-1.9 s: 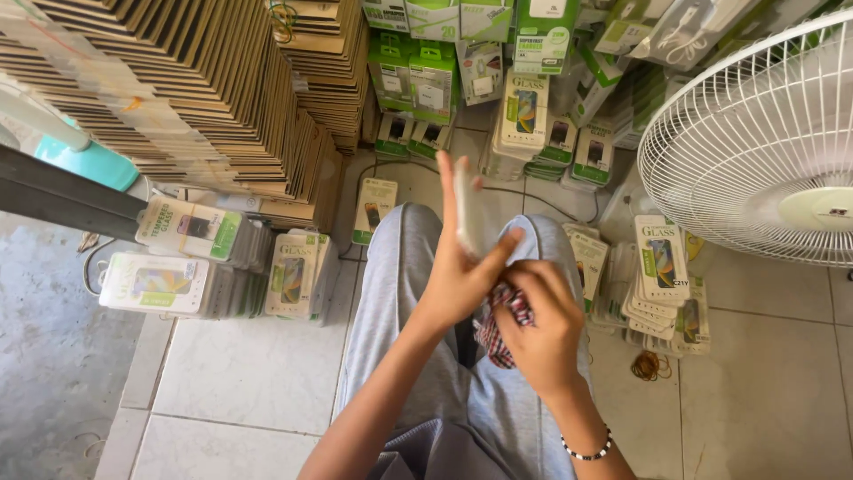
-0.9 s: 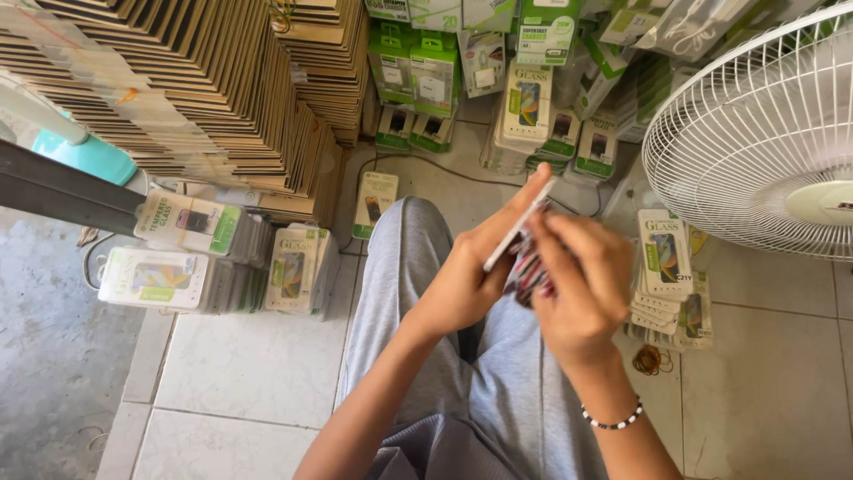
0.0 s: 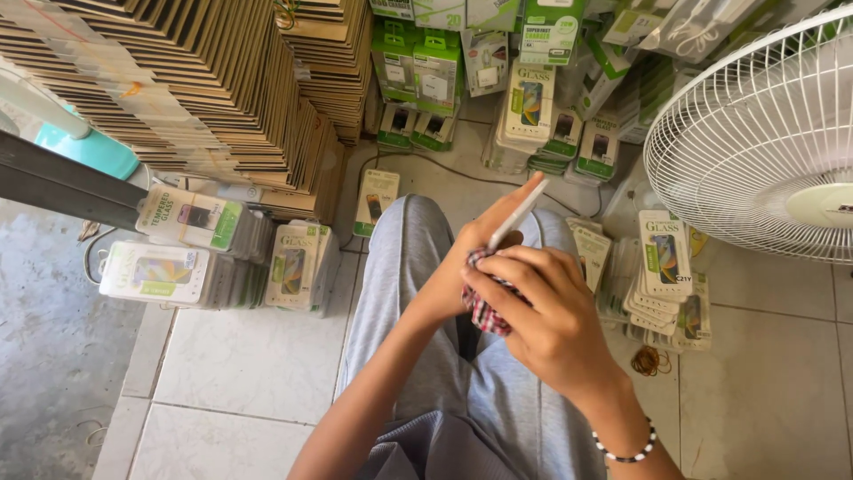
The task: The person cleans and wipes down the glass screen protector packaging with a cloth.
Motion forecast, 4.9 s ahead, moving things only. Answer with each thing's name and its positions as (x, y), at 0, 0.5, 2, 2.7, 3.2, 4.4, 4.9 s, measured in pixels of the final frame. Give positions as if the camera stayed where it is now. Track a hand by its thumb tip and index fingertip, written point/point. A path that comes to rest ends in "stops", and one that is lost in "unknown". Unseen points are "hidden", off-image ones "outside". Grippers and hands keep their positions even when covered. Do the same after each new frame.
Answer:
red checkered cloth: (488, 301) (513, 249) (485, 296) (514, 313) (492, 329) (468, 251) (476, 248)
green and white screen protector package: (517, 217) (495, 247) (517, 249) (480, 237) (506, 226) (495, 236) (489, 229)
left hand: (523, 255)/(539, 182) (460, 204)/(530, 212) (459, 196)/(529, 174) (429, 181)/(453, 151) (487, 224)/(482, 171) (437, 217)/(486, 226) (446, 220)/(489, 225)
right hand: (509, 306)/(485, 263) (518, 207)/(527, 173) (480, 284)/(472, 249) (515, 273)/(535, 249) (505, 272)/(516, 265) (458, 269)/(472, 230) (471, 245)/(480, 213)

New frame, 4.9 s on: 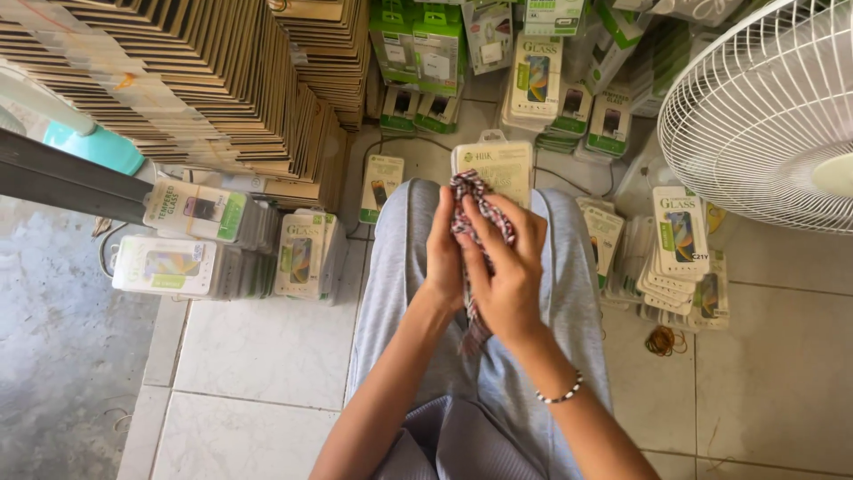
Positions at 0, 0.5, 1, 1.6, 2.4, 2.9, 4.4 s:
red checkered cloth: (477, 229) (510, 258) (529, 281) (568, 274) (437, 201) (415, 214) (603, 155)
green and white screen protector package: (492, 209) (489, 220) (461, 215) (478, 224) (465, 198) (380, 179) (381, 190)
left hand: (447, 202)/(492, 206) (447, 200)/(509, 198) (447, 194)/(482, 182) (466, 205)/(498, 180) (405, 182)/(455, 191) (355, 154)/(354, 151) (513, 114)/(518, 96)
right hand: (472, 226)/(481, 193) (491, 264)/(493, 236) (504, 282)/(510, 260) (570, 245)/(571, 226) (427, 214)/(423, 181) (402, 176)/(412, 160) (610, 107)/(604, 93)

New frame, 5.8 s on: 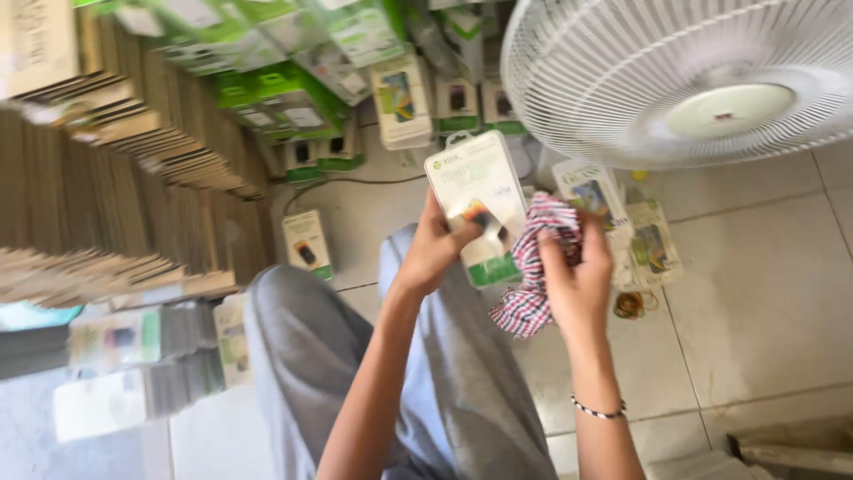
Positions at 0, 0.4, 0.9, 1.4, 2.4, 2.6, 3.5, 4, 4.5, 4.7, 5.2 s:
red checkered cloth: (538, 263) (319, 333) (269, 364) (345, 341) (315, 365) (295, 385) (351, 374) (317, 403) (314, 353) (313, 355) (315, 365)
green and white screen protector package: (478, 208) (364, 284) (346, 294) (336, 287) (345, 272) (349, 268) (332, 282) (293, 308) (332, 307) (327, 309) (333, 299)
left hand: (479, 226)/(469, 190) (367, 310)/(364, 266) (322, 335)/(328, 291) (286, 345)/(274, 300) (307, 334)/(288, 280) (311, 325)/(296, 273) (298, 328)/(229, 273) (276, 414)/(179, 288) (296, 362)/(233, 296) (294, 363)/(233, 298) (306, 353)/(243, 297)
right hand: (543, 233)/(555, 207) (314, 308)/(317, 280) (261, 338)/(245, 324) (343, 310)/(326, 277) (314, 356)/(288, 329) (297, 382)/(266, 363) (335, 339)/(334, 317) (311, 382)/(290, 358) (317, 327)/(259, 306) (317, 331)/(260, 314) (317, 357)/(274, 338)

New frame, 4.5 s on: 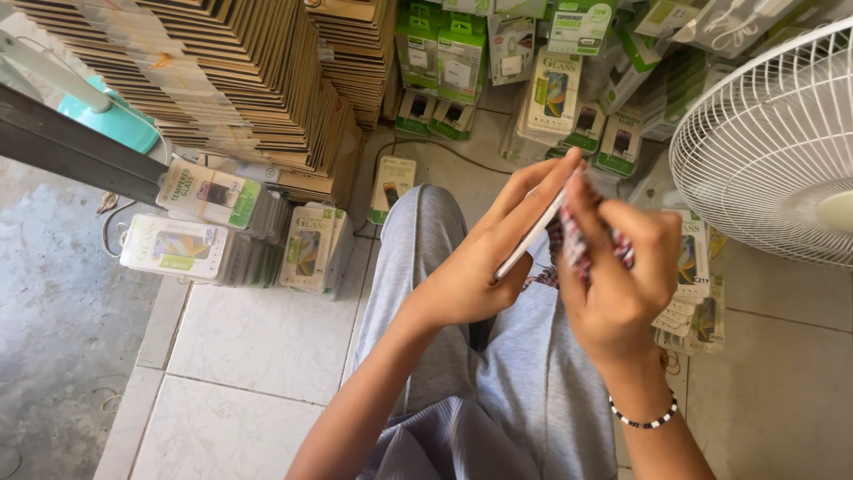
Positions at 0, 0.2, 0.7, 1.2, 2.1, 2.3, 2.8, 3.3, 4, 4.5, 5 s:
red checkered cloth: (580, 243) (574, 244) (562, 256) (552, 273) (529, 233) (490, 321) (542, 222) (536, 335) (528, 288) (538, 325) (631, 205)
green and white screen protector package: (537, 225) (531, 226) (540, 219) (552, 215) (506, 240) (494, 206) (510, 255) (473, 209) (482, 222) (493, 241) (521, 264)
left hand: (524, 252)/(568, 162) (519, 253)/(566, 164) (529, 249)/(574, 167) (549, 265)/(567, 158) (499, 182)/(492, 147) (472, 166)/(470, 148) (504, 189)/(498, 159) (420, 154)/(466, 176) (468, 188)/(490, 173) (496, 201)/(516, 197) (520, 224)/(523, 182)
right hand: (568, 227)/(576, 180) (565, 230)/(566, 189) (548, 254)/(551, 217) (531, 276)/(523, 241) (503, 200)/(521, 175) (473, 277)/(488, 252) (524, 176)/(544, 156) (504, 311)/(526, 286) (506, 287)/(508, 262) (506, 311)/(516, 279) (639, 170)/(647, 164)

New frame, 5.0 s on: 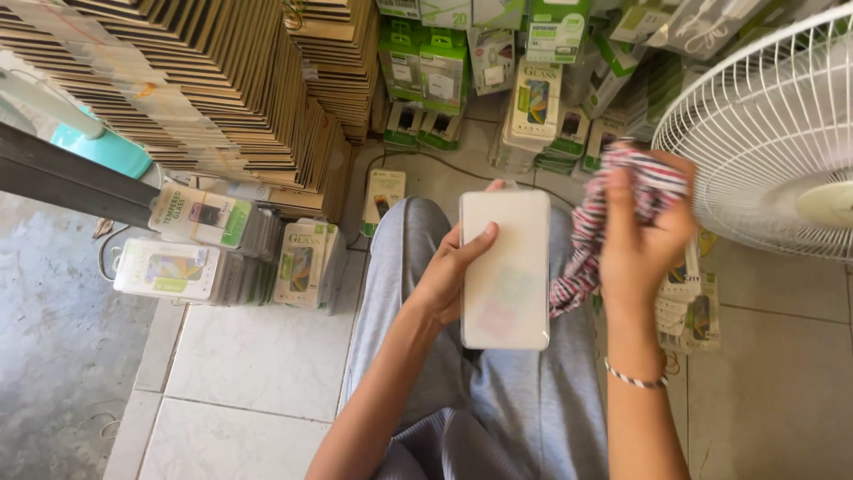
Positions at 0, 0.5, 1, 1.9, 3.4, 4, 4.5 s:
red checkered cloth: (606, 207) (473, 228) (490, 244) (483, 282) (466, 336) (487, 295) (443, 244)
green and white screen protector package: (505, 269) (508, 238) (488, 237) (458, 199) (459, 239) (455, 242) (406, 222)
left hand: (501, 230)/(505, 188) (443, 195)/(501, 167) (441, 195)/(485, 168) (469, 195)/(434, 160) (408, 199)/(483, 177) (406, 205)/(469, 173) (348, 183)/(418, 161)
right hand: (611, 173)/(620, 167) (470, 244)/(465, 208) (475, 272)/(475, 242) (486, 274)/(498, 257) (477, 335)/(471, 305) (491, 272)/(506, 261) (429, 219)/(448, 196)

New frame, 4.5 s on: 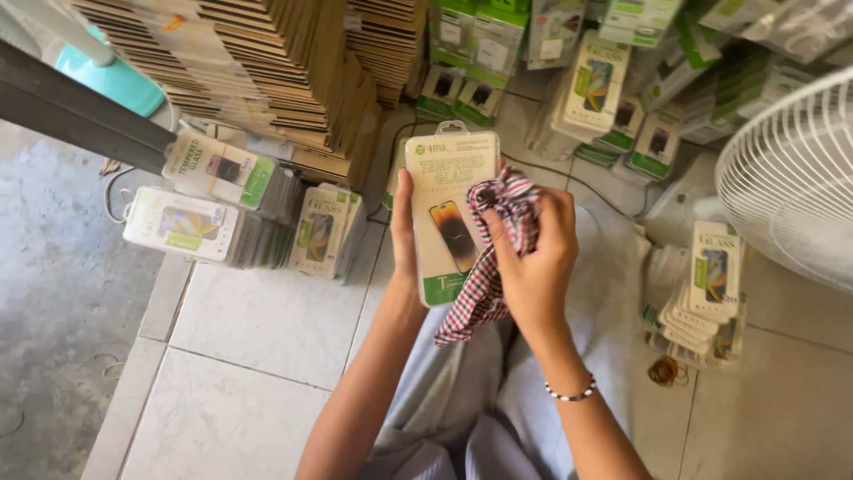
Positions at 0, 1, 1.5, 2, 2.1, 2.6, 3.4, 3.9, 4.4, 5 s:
red checkered cloth: (493, 247) (431, 192) (474, 144) (623, 178) (674, 218) (718, 326) (599, 293) (651, 270) (580, 229) (567, 228)
green and white screen protector package: (453, 216) (415, 172) stops
green and white screen protector package: (623, 259) (623, 259) (623, 259) (623, 259) (623, 259) (623, 259) (603, 254) (644, 219) (568, 189) (542, 231)
left hand: (396, 166)/(474, 149) (401, 176)/(392, 157) (481, 165)/(490, 142) (467, 214)/(477, 207) (470, 228)/(480, 229) (706, 220)/(727, 221) (582, 268)/(575, 247) (644, 217)/(626, 196) (519, 175)/(577, 192) (512, 212)/(558, 213)
right hand: (481, 217)/(506, 194) (429, 178)/(438, 170) (489, 121)/(496, 110) (631, 149)/(654, 131) (713, 183)/(752, 165) (744, 303)/(759, 296) (606, 283)/(627, 282) (667, 261)/(676, 252) (570, 230)/(613, 192) (579, 183)/(606, 156)

